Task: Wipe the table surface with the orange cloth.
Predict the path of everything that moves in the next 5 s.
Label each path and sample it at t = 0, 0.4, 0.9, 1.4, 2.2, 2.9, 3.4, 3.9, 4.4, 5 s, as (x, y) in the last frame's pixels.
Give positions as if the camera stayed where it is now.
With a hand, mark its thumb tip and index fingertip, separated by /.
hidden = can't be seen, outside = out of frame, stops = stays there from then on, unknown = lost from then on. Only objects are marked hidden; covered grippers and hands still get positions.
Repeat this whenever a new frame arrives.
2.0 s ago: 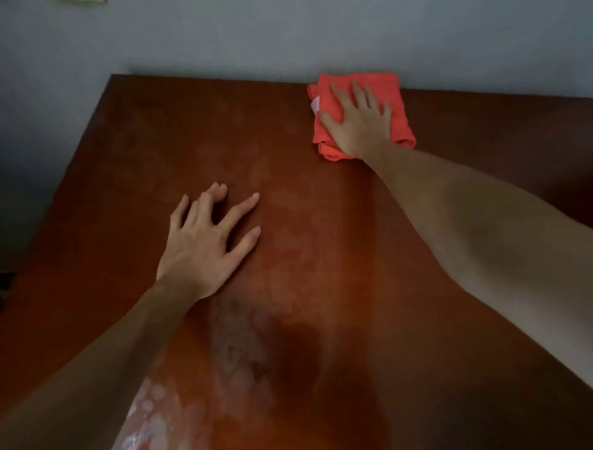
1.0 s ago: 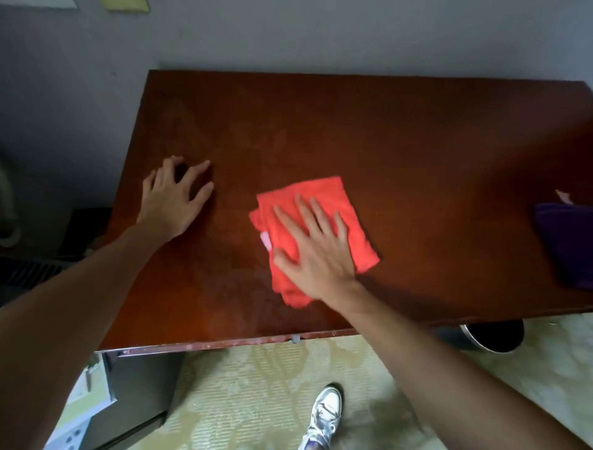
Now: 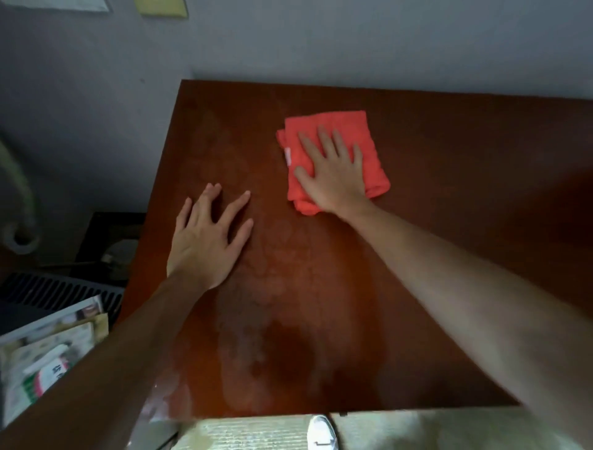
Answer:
orange cloth: (332, 160) (302, 351) (272, 183) (278, 107) (225, 347) (178, 257) (184, 300) (208, 109) (246, 128) (280, 245)
left hand: (248, 219)/(244, 190) (181, 252)/(161, 224) (164, 266)/(148, 236) (161, 261)/(145, 231) (96, 268)/(140, 266) (60, 303)/(111, 297) (94, 326)/(95, 322) (166, 236)/(144, 229) (163, 233)/(140, 225) (126, 262)/(135, 255)
right hand: (297, 173)/(303, 139) (255, 378)/(261, 313) (229, 190)/(242, 154) (246, 113)/(253, 85) (172, 380)/(180, 311) (128, 285)/(133, 234) (132, 324)/(139, 266) (171, 119)/(172, 87) (214, 140)/(215, 110) (239, 215)/(253, 177)

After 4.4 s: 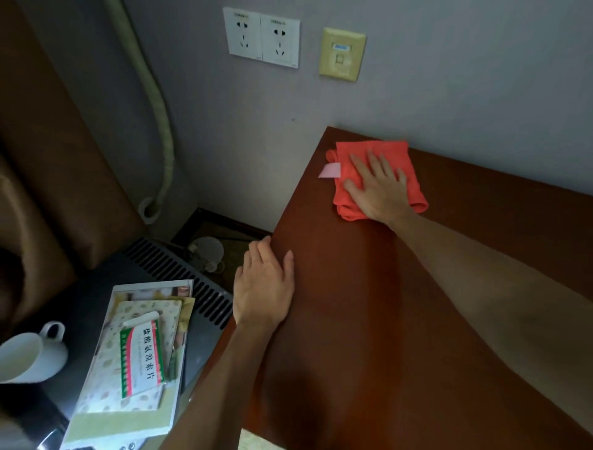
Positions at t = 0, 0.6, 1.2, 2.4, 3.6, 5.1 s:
orange cloth: (376, 179) (383, 297) (381, 298) (289, 393) (377, 189) (522, 372)
left hand: (290, 249)/(268, 236) (252, 263)/(256, 259) (361, 259)/(346, 233) (236, 297)/(250, 284) (307, 271)/(288, 251) (363, 320)/(342, 290)
right hand: (345, 181)/(353, 156) (358, 255)/(374, 224) (403, 252)/(404, 234) (250, 401)/(264, 342) (355, 193)/(360, 166) (501, 389)/(495, 331)

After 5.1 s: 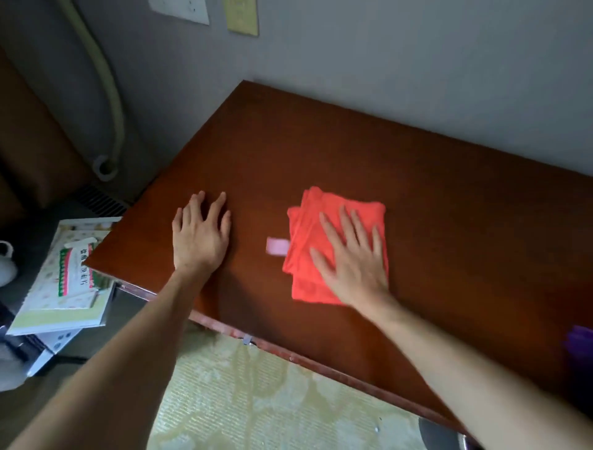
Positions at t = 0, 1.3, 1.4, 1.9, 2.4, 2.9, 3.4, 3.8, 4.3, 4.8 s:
orange cloth: (336, 247) (407, 224) (425, 284) (467, 297) (477, 174) (505, 338) (550, 253) (566, 194) outside outside
left hand: (225, 213)/(218, 197) (284, 263)/(271, 240) (286, 263)/(273, 240) (394, 294)/(378, 272) (406, 291)/(385, 263) (404, 295)/(389, 268) (506, 302)/(492, 277) (516, 293)/(499, 265) (525, 293)/(504, 269) (578, 288)/(572, 262)
right hand: (316, 256)/(325, 222) (390, 220)/(397, 194) (406, 286)/(410, 250) (448, 294)/(452, 258) (460, 167)/(472, 147) (483, 332)/(497, 294) (533, 241)/(545, 221) (552, 187)/(560, 166) outside outside

